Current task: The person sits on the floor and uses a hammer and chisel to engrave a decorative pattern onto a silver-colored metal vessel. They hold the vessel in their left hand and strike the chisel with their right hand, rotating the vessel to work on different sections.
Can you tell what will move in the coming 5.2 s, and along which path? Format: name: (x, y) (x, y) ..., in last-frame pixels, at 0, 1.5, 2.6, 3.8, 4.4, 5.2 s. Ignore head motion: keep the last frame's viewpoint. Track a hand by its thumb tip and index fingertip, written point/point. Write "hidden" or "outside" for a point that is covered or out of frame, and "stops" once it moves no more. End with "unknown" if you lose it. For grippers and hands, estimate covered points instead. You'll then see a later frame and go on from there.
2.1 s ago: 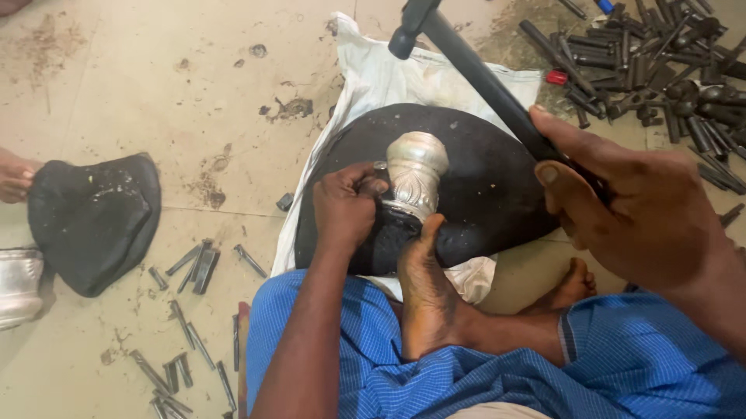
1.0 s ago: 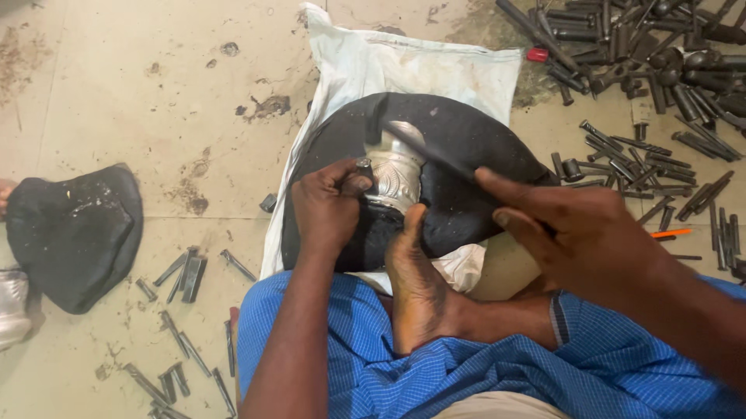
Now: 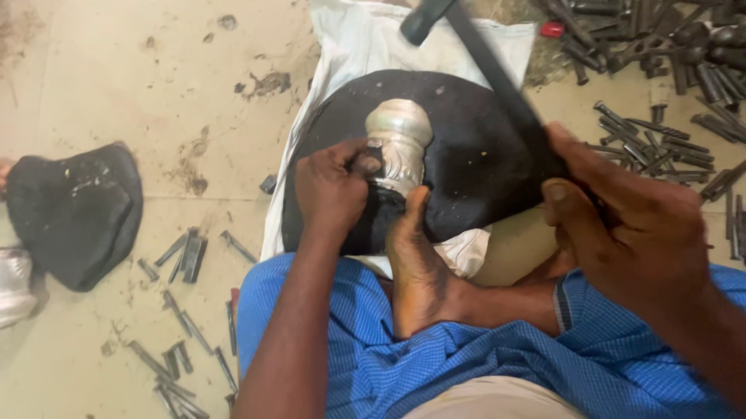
black-handled hammer: (504, 91) (519, 123) (489, 190) (519, 161) (514, 132) (518, 147)
small steel chisel: (373, 148) (390, 154) (405, 162) (363, 151) (361, 152) (358, 159)
left hand: (375, 160)/(370, 140) (385, 163)/(387, 146) (394, 170)/(397, 156) (359, 161)/(359, 142) (362, 162)/(359, 144) (358, 165)/(355, 149)
right hand: (536, 203)/(526, 145) (551, 228)/(550, 172) (526, 256)/(525, 215) (571, 246)/(572, 194) (550, 222)/(557, 169) (547, 234)/(554, 187)

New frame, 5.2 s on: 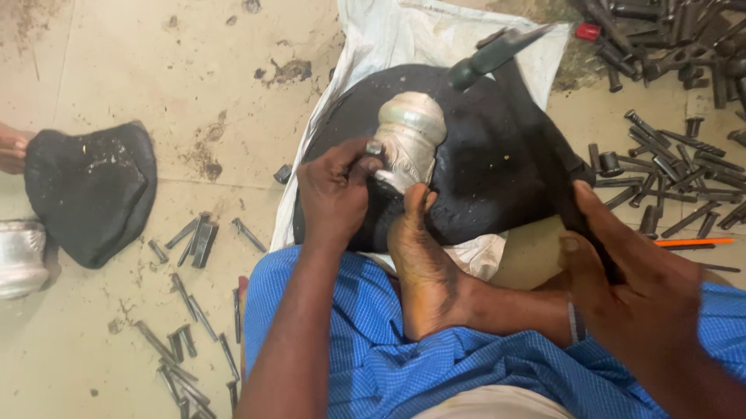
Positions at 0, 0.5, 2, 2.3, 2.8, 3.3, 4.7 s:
black-handled hammer: (545, 149) (704, 106) (685, 199) (593, 188) (479, 209) (571, 219) (344, 81)
small steel chisel: (374, 151) (386, 152) (392, 158) (394, 160) (400, 167) (289, 129) (335, 152)
engraved silver vessel: (408, 140) (408, 140) (408, 140) (408, 140) (408, 140) (408, 140) (378, 158)
left hand: (374, 157)/(373, 141) (384, 157)/(382, 142) (383, 164)/(388, 150) (385, 164)/(389, 151) (381, 175)/(400, 154) (298, 132)/(298, 123) (330, 156)/(329, 154)
right hand: (570, 243)/(581, 194) (638, 244)/(636, 194) (567, 270)/(586, 242) (562, 270)/(588, 240) (519, 285)/(521, 249) (557, 282)/(561, 270) (361, 134)/(369, 82)

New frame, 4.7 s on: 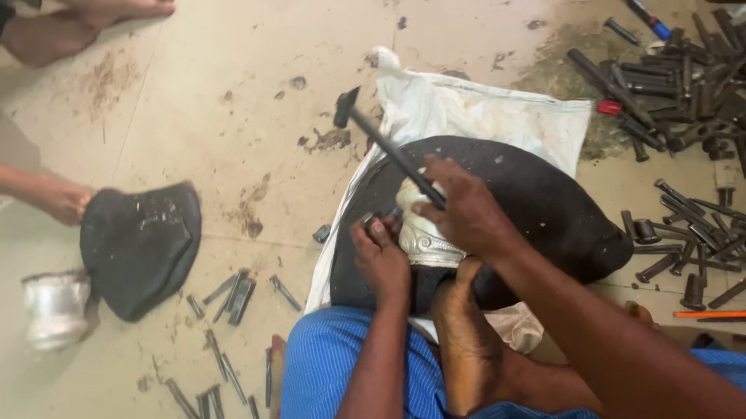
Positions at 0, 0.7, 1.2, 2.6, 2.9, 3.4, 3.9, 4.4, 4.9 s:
black-handled hammer: (399, 158) (548, 223) (481, 226) (448, 284) (464, 291) (468, 266) (475, 295) (503, 265) (480, 293)
small steel chisel: (380, 218) (385, 254) (386, 262) (386, 265) (392, 256) (393, 258) (400, 254) (403, 257) (407, 256)
left hand: (377, 223)/(374, 219) (392, 257)/(388, 247) (389, 256)/(383, 252) (389, 255)/(386, 258) (390, 260)/(388, 246) (390, 260)/(388, 249) (396, 259)/(396, 252) (404, 256)/(398, 246) (411, 257)/(405, 245)
right hand: (412, 205)/(422, 160) (610, 301)/(611, 255) (597, 348)/(571, 268) (596, 392)/(528, 320) (566, 385)/(482, 343) (581, 386)/(543, 301) (566, 390)/(536, 328) (594, 371)/(570, 321) (584, 400)/(553, 326)

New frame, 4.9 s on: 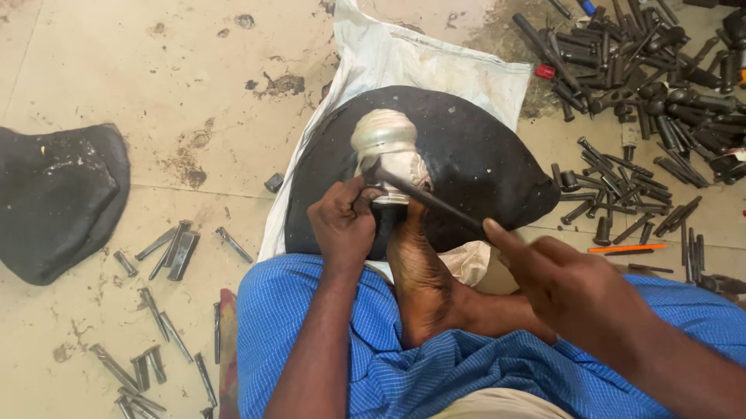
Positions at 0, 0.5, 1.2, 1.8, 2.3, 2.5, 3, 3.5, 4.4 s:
black-handled hammer: (443, 207) (492, 189) (462, 211) (477, 217) (527, 185) (507, 186) (642, 133) (532, 109) (440, 196)
small steel chisel: (372, 186) (380, 183) (388, 189) (401, 188) (342, 164) (353, 173) (365, 175) (353, 176) (372, 180)
left hand: (376, 187)/(370, 175) (377, 185)/(375, 173) (390, 187)/(388, 178) (393, 188)/(400, 176) (346, 173)/(347, 160) (357, 180)/(355, 168) (361, 183)/(363, 167) (354, 185)/(355, 171) (375, 186)/(367, 171)
right hand: (527, 288)/(506, 226) (542, 267)/(533, 218) (538, 272)/(536, 243) (533, 290)/(537, 252) (562, 264)/(572, 227) (549, 260)/(556, 219) (569, 249)/(577, 185) (556, 234)/(549, 181) (533, 281)/(507, 221)

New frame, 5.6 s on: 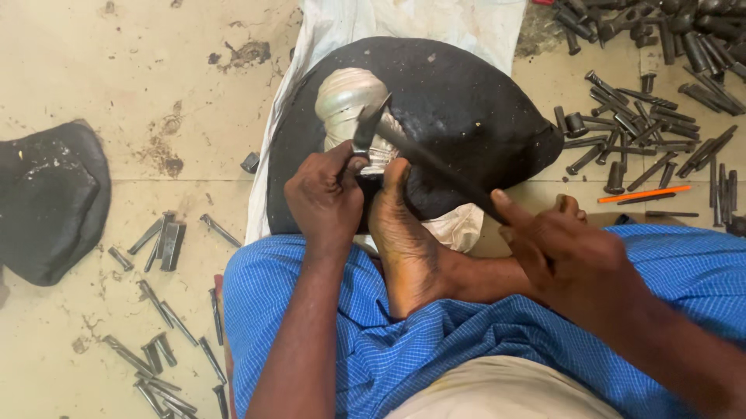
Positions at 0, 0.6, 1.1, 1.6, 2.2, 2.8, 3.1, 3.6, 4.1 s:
black-handled hammer: (443, 170) (457, 180) (533, 165) (504, 180) (537, 203) (514, 178) (542, 179) (530, 173) (488, 186)
small steel chisel: (359, 156) (372, 155) (383, 151) (377, 144) (368, 147) (379, 150) (382, 151) (386, 148) (389, 156)
left hand: (361, 157)/(355, 146) (362, 162)/(366, 144) (366, 163)/(374, 142) (362, 151)/(362, 133) (366, 158)/(361, 143) (362, 161)/(370, 141) (365, 162)/(375, 142) (365, 162)/(378, 140) (373, 161)/(385, 141)
right hand: (521, 240)/(518, 201) (525, 248)/(522, 212) (554, 237)/(559, 207) (540, 250)/(547, 216) (558, 266)/(568, 231) (549, 252)/(541, 234) (562, 242)/(569, 209) (547, 237)/(552, 204) (526, 257)/(527, 216)

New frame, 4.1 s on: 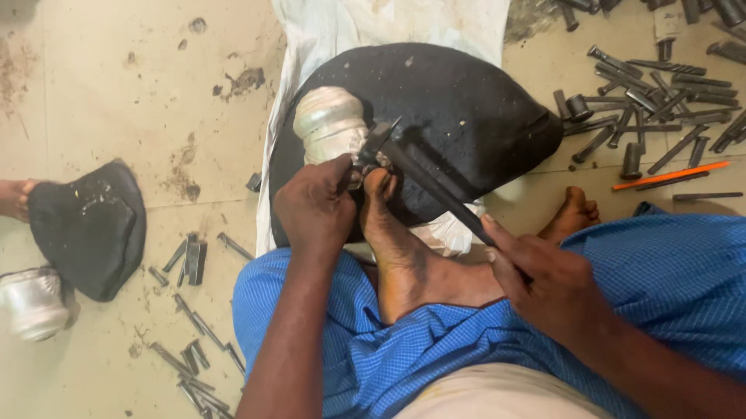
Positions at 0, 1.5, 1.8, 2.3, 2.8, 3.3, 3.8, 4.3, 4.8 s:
black-handled hammer: (443, 196) (512, 201) (506, 206) (484, 194) (484, 194) (502, 197) (538, 150) (522, 147) (463, 93)
small steel chisel: (357, 170) (201, 148) (292, 76) (259, 120) (273, 139) (245, 158) (299, 115) (315, 120) (318, 135)
engraved silver vessel: (335, 132) (335, 132) (330, 141) (334, 157) (340, 156) (339, 162) stops
left hand: (342, 176)/(350, 156) (209, 141)/(210, 135) (295, 77)/(300, 77) (278, 116)/(262, 120) (279, 136)/(279, 137) (249, 157)/(248, 155) (313, 108)/(310, 106) (330, 118)/(320, 100) (332, 134)/(317, 110)
right hand: (502, 264)/(495, 222) (545, 249)/(550, 205) (524, 278)/(544, 229) (348, 208)/(354, 132) (362, 167)/(340, 104) (509, 226)/(522, 180) (582, 207)/(584, 161) (576, 206)/(575, 156) (550, 156)/(554, 82)

